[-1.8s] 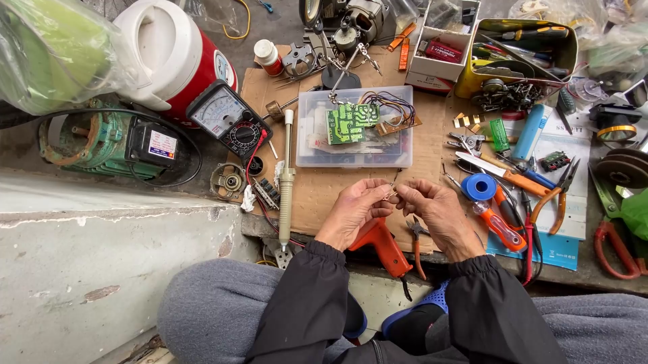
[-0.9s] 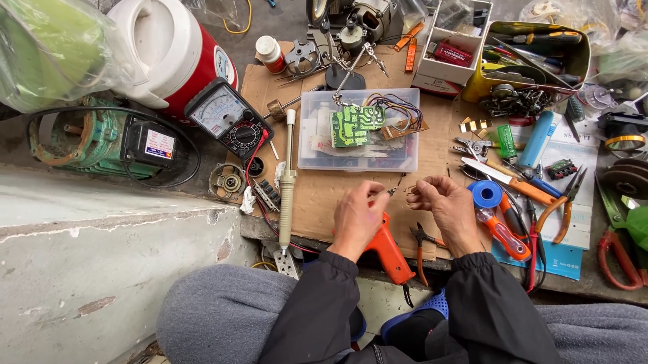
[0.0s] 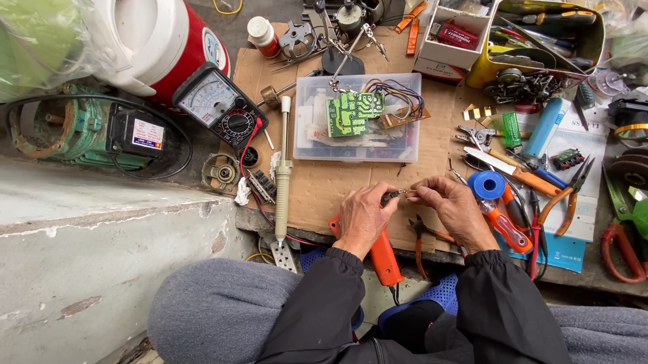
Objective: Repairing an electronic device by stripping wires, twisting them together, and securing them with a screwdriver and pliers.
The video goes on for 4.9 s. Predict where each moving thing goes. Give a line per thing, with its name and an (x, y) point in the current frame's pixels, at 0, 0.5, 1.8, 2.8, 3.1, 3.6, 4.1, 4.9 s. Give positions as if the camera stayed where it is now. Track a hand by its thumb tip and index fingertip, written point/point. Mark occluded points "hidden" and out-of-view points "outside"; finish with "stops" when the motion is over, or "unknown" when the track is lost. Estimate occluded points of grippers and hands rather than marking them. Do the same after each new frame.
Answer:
right hand: (419, 188)/(415, 186) (416, 187)/(410, 185) (410, 192)/(404, 187) (407, 193)/(402, 189) (407, 192)/(402, 189) (409, 196)/(401, 194) (408, 187)/(402, 182) (410, 186)/(406, 188)

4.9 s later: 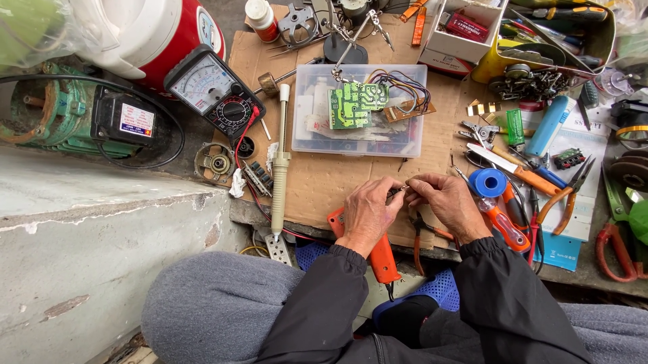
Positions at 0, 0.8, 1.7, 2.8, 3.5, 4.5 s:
right hand: (413, 181)/(408, 183) (461, 169)/(455, 166) (422, 187)/(426, 180) (430, 191)/(433, 188) (403, 185)/(405, 184) (402, 180)/(407, 182)

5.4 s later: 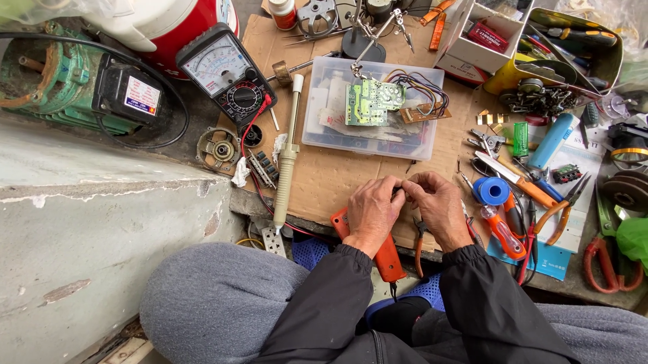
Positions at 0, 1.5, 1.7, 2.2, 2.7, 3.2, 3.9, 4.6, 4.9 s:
orange soldering gun: (385, 250) (440, 360) outside outside (462, 347) (472, 342) (465, 340) stops
bent copper wire tip: hidden (463, 285) (509, 345) (544, 311) (514, 252) (523, 252) (518, 257) stops
left hand: (396, 191)/(396, 188) (458, 338)/(442, 316) outside outside (501, 356)/(504, 284) (516, 278)/(530, 257) (530, 263)/(535, 251) (540, 254)/(518, 238) (550, 259)/(528, 241)
right hand: (401, 181)/(407, 185) (461, 316)/(475, 307) outside (543, 348)/(545, 327) (535, 295)/(529, 273) (539, 286)/(526, 253) (530, 268)/(517, 262) (538, 266)/(513, 252) (519, 268)/(511, 256)

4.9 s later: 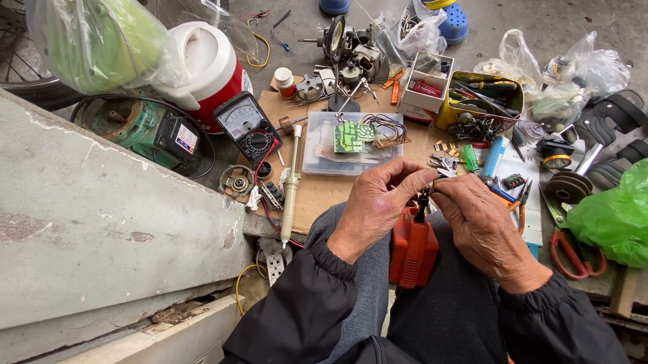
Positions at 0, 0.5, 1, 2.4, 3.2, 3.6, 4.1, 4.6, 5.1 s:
bent copper wire tip: (428, 186) (419, 183) (410, 180) (431, 174) (430, 172) (428, 173) (424, 176) (423, 181) (420, 176)
orange-handled screwdriver: (464, 223) (464, 223) (464, 223) (508, 234) (511, 226) (514, 222) (519, 217) (514, 221) (509, 219)
left hand: (435, 174)/(431, 176) (441, 189)/(438, 191) (414, 193)/(413, 185) (428, 186)/(431, 176) (425, 186)/(428, 178) (423, 186)/(426, 179) (421, 191)/(423, 182) (420, 195)/(422, 184) (416, 188)/(419, 178)
right hand: (433, 195)/(428, 191) (448, 201)/(450, 197) (563, 223)/(554, 229) (562, 253)/(567, 243) (558, 245)/(551, 230) (557, 249)/(560, 235) (585, 234)/(573, 209) (555, 244)/(562, 216) (551, 231)/(534, 213)

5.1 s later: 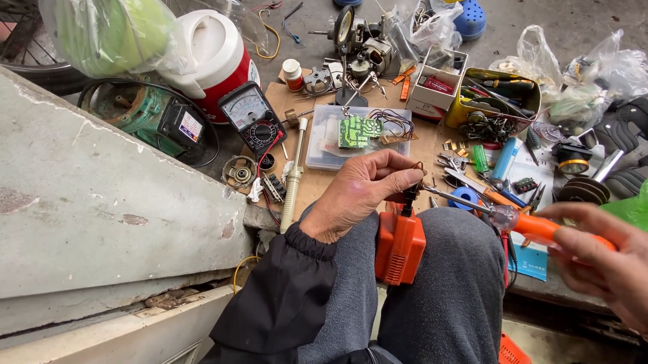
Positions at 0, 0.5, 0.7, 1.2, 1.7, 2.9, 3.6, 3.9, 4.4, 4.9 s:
orange soldering gun: (400, 245) (400, 243) (401, 243) (401, 243) (402, 244) (418, 238) (426, 234) (423, 235) (421, 236) (418, 239)
bent copper wire tip: (419, 169) (419, 167) (420, 167) (423, 167) (420, 167) (431, 170) stops
left hand: (413, 181)/(418, 171) (414, 177)/(420, 171) (413, 177)/(418, 170) (416, 177)/(421, 172) (413, 178)/(417, 172) (425, 179)/(429, 172) (428, 176)/(432, 171) (427, 178)/(431, 173) stops
right hand: (559, 234)/(543, 215) (532, 237)/(515, 230) (525, 237)/(531, 203) (524, 248)/(530, 207) (523, 228)/(522, 227) (521, 240)/(525, 226) (517, 242)/(515, 230) (527, 235)/(533, 208) (522, 234)/(532, 206) (518, 233)/(521, 226)

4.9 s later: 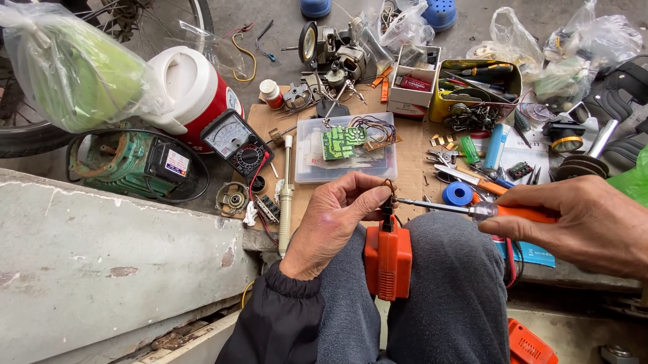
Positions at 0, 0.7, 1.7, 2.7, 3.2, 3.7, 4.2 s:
orange soldering gun: (388, 259) (387, 259) (379, 253) (373, 255) (369, 258) (371, 256) (360, 265)
bent copper wire tip: (390, 186) (389, 186) (373, 189) (356, 198) (350, 201) (371, 190) (366, 196)
orange-handled screwdriver: (488, 211) (487, 213) (494, 205) (459, 213) stops
red-handled long-nose pliers: hidden hidden (455, 208) (455, 208) (462, 213) (495, 213) (419, 216)
left hand: (383, 198)/(390, 189) (383, 197)/(391, 190) (369, 199)/(378, 194) (362, 213)/(363, 205) (353, 215)/(355, 208) (375, 214)/(377, 197) (370, 222)/(374, 211)
right hand: (496, 232)/(499, 224) (496, 235)/(494, 198) (496, 222)/(497, 206) (522, 213)/(539, 209) (439, 238)/(457, 221) (494, 211)/(471, 208) (477, 223)/(445, 176)

